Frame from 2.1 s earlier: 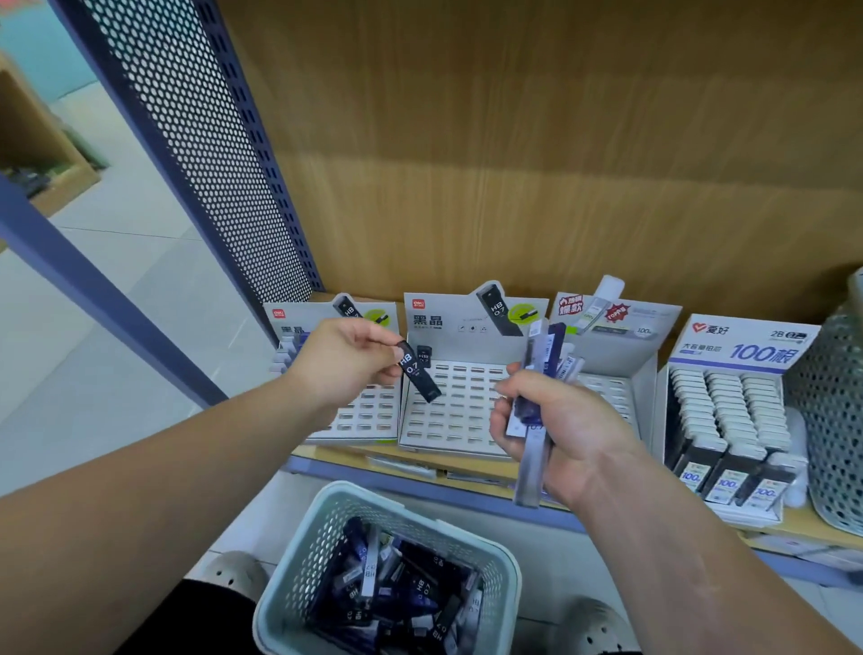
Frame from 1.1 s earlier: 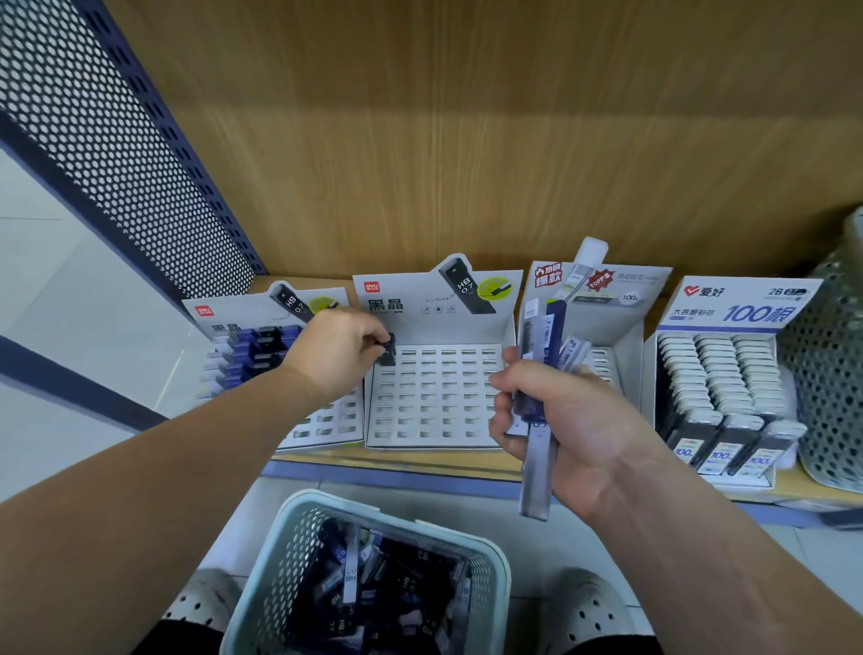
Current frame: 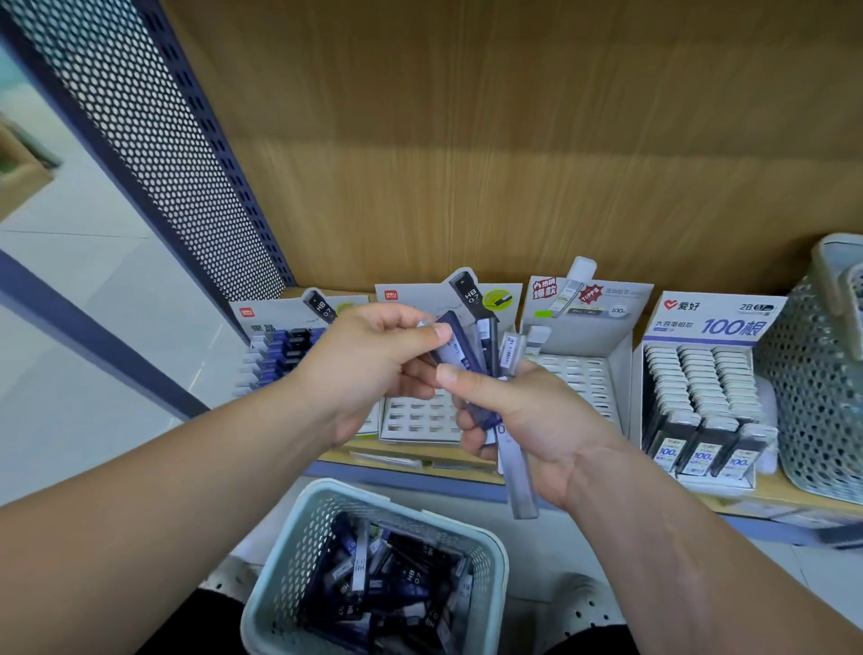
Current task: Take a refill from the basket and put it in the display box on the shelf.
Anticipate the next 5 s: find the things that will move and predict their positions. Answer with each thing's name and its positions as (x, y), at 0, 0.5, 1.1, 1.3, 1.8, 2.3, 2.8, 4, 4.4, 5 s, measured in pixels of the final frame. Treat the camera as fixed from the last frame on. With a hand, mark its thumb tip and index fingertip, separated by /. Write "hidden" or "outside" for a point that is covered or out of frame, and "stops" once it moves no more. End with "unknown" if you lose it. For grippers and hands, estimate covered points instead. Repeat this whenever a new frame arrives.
bunch of mostly clear refill cases: (492, 392) (447, 385) (451, 357) (433, 344) (433, 351) (446, 351) (453, 351) (417, 380) (386, 395) (415, 389)
clear lead refill case: (445, 354) (371, 359) (368, 331) (357, 321) (318, 348) (331, 363) (338, 366) hidden (318, 358) (318, 358)
blue lead refill case: (467, 365) (413, 360) (428, 336) (408, 321) (411, 332) (425, 331) (431, 330) (348, 378) (316, 423) (304, 358)
black lead refill case: hidden hidden hidden hidden hidden hidden hidden (410, 344) (374, 366) (408, 356)
left hand: (449, 332)/(446, 338) (333, 339)/(335, 340) (332, 289)/(334, 307) (318, 289)/(321, 292) (300, 335)/(311, 324) (322, 347)/(327, 347) (326, 351)/(333, 358) (311, 390)/(329, 361) (326, 431)/(329, 408) (302, 338)/(303, 335)
right hand: (431, 375)/(441, 369) (394, 354)/(407, 362) (404, 337)/(423, 338) (391, 332)/(413, 323) (392, 342)/(409, 332) (406, 338)/(422, 330) (410, 336)/(428, 331) (375, 362)/(381, 358) (334, 385)/(353, 377) (368, 368)/(380, 369)

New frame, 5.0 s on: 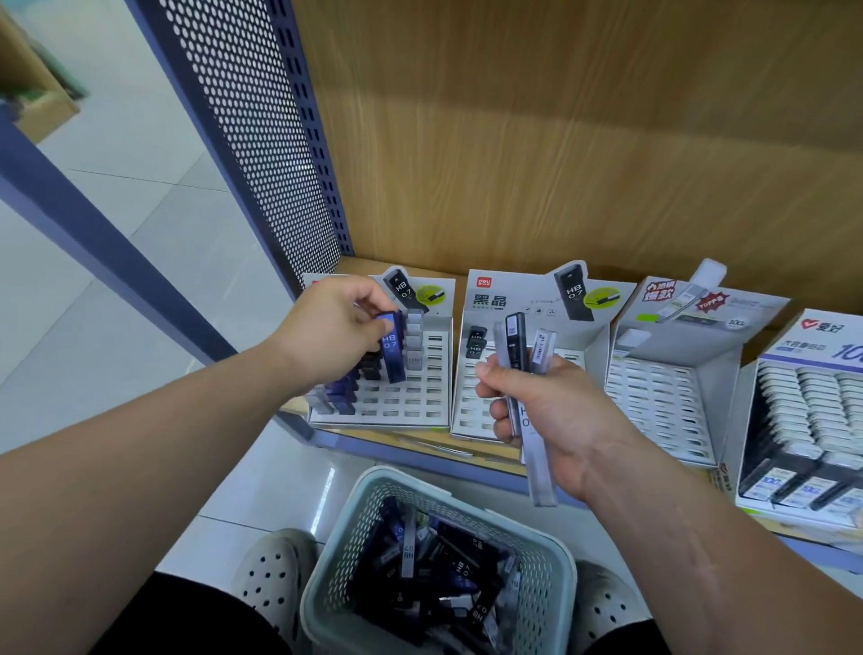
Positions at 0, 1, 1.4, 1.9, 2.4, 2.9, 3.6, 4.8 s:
bunch of mostly clear refill cases: (523, 396) (538, 391) (502, 408) (516, 402) (533, 389) (526, 384) (538, 383) (519, 414)
clear lead refill case: (504, 365) (518, 361) (473, 375) (462, 373) (457, 409) (435, 407) (413, 354) hidden
black lead refill case: (516, 358) (533, 353) (486, 368) (502, 363) (528, 352) (520, 347) (536, 347) (497, 379)
left hand: (387, 323)/(392, 321) (387, 343)/(399, 344) (474, 329)/(464, 347) (428, 343)/(425, 331) (433, 447)/(466, 406) (452, 392)/(464, 373) (403, 358)/(399, 350) (481, 313)/(479, 330)
right hand: (473, 368)/(480, 368) (489, 363)/(493, 365) (448, 394)/(456, 392) (474, 362)/(477, 369) (487, 362)/(504, 359) (477, 359)/(497, 346) (497, 359)/(510, 351) (470, 411)/(471, 390)

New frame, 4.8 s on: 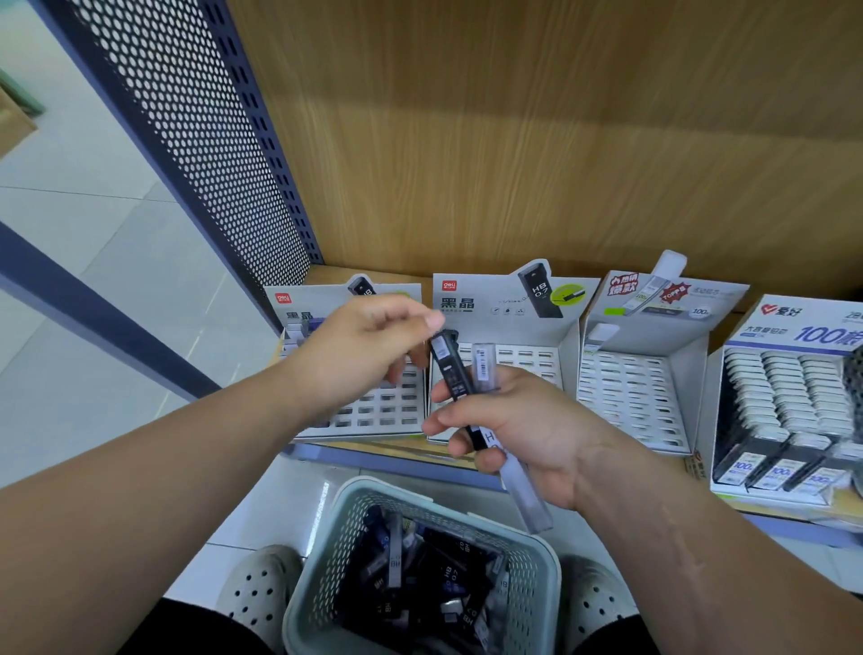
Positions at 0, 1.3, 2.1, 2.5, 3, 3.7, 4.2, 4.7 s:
bunch of mostly clear refill cases: (485, 419) (517, 410) (514, 413) (505, 389) (505, 392) (490, 415) (508, 398) (526, 393)
black lead refill case: (458, 385) (348, 365) (336, 384) (333, 386) stops
clear lead refill case: hidden (521, 452) (516, 456) (488, 413) (468, 398) (417, 421) (361, 378) (382, 383)
clear lead refill case: hidden hidden hidden hidden (504, 423) (497, 451) (511, 432) (523, 425)
left hand: (440, 319)/(442, 335) (338, 346)/(345, 332) (324, 371)/(335, 372) (452, 395)/(428, 414) (469, 452)/(459, 431) (416, 379)/(418, 372) (354, 367)/(350, 367) (371, 378)/(374, 384)
right hand: (436, 419)/(436, 397) (461, 371)/(461, 366) (458, 369)/(458, 368) (489, 310)/(497, 339) (462, 310)/(454, 349) (414, 401)/(431, 401) (444, 374)/(448, 377) (477, 333)/(501, 366)

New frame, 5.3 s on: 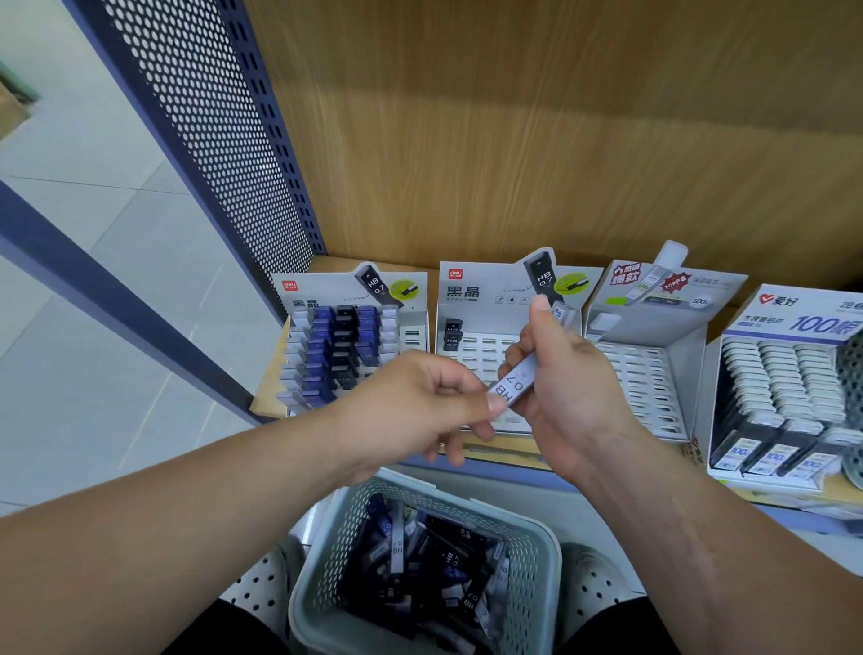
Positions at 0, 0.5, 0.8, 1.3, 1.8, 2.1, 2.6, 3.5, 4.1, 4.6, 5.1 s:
clear lead refill case: (516, 381) (487, 344) (429, 341) (398, 333) (391, 322) (390, 323) (394, 332) (480, 330) (474, 339) stops
clear lead refill case: (558, 319) (552, 374) (535, 378) (505, 366) (476, 328) stops
left hand: (502, 402)/(490, 419) (472, 333)/(471, 333) (421, 317)/(423, 319) (386, 299)/(390, 302) (381, 288)/(382, 288) (384, 289)/(385, 290) (385, 301)/(381, 299) (361, 338)/(334, 268) (344, 337)/(323, 255) (286, 481)/(262, 486) (271, 562)/(271, 562)
right hand: (534, 299)/(522, 345) (550, 345)/(547, 370) (545, 374)/(538, 375) (523, 371)/(518, 350) (491, 321)/(489, 319) (483, 324)/(481, 327) (477, 315)/(478, 306) (491, 328)/(491, 321) (482, 339)/(481, 326) (462, 578)/(465, 552) (451, 565)/(471, 516)

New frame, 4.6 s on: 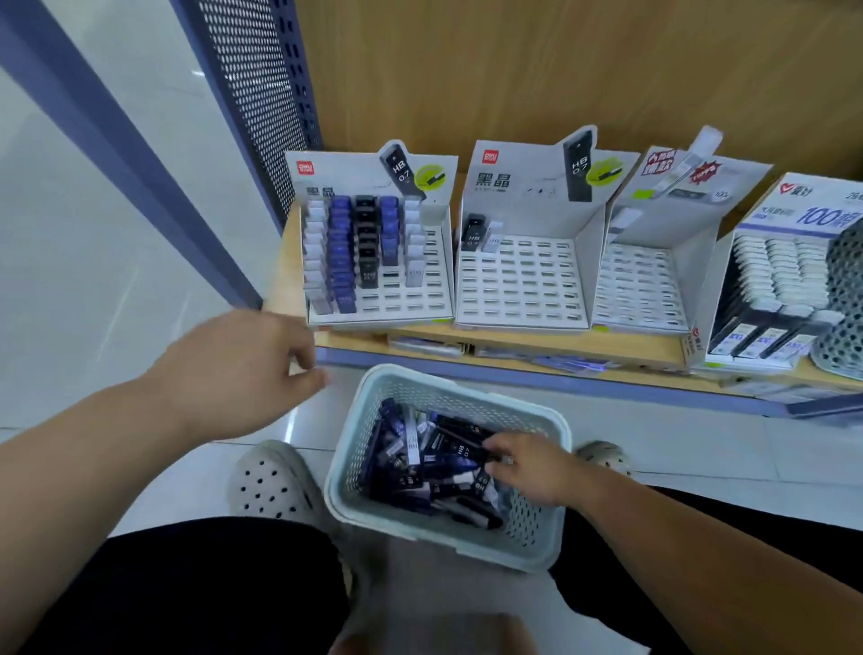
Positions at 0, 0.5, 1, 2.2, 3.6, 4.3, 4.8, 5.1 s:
left hand: (331, 368)/(305, 374) (307, 453)/(305, 455) (330, 450)/(328, 456) (343, 452)/(346, 466) (344, 452)/(348, 467) (345, 451)/(346, 468) (344, 450)/(338, 470) (344, 452)/(337, 471)
right hand: (484, 461)/(481, 442) (464, 456)/(479, 415) (408, 491)/(445, 427) (381, 500)/(398, 461) (401, 520)/(392, 476) (412, 528)/(398, 493) (414, 524)/(402, 468) (414, 510)/(401, 469)

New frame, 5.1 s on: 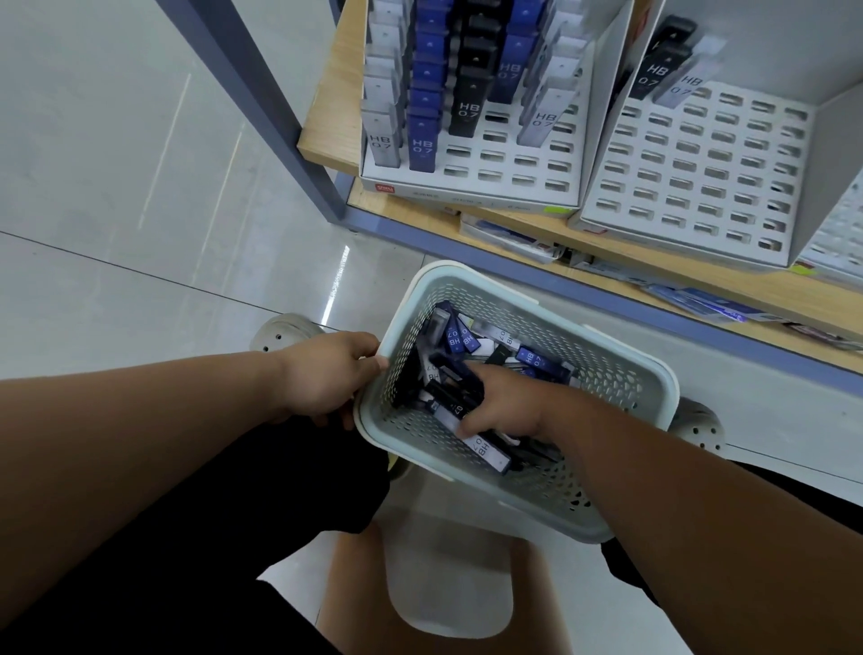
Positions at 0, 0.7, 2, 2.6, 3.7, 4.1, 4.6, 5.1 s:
bunch of blue and black refill cases: (461, 398) (516, 353) outside outside outside outside outside outside
clear lead refill case: (471, 436) (477, 363) outside (583, 54) (583, 115) (568, 124) (621, 63) (621, 63)
blue lead refill case: hidden hidden outside (796, 187) (820, 211) (826, 206) (778, 188) (758, 163)
left hand: (387, 357)/(376, 377) (468, 361)/(476, 346) outside (547, 81)/(571, 60) (571, 81)/(548, 91) (548, 93)/(523, 117) (795, 237)/(776, 162) (736, 225)/(786, 182)
right hand: (456, 434)/(447, 382) (470, 351)/(471, 320) outside (799, 166)/(819, 106) (816, 192)/(843, 118) (828, 183)/(845, 112) (766, 179)/(794, 109) (784, 153)/(782, 96)

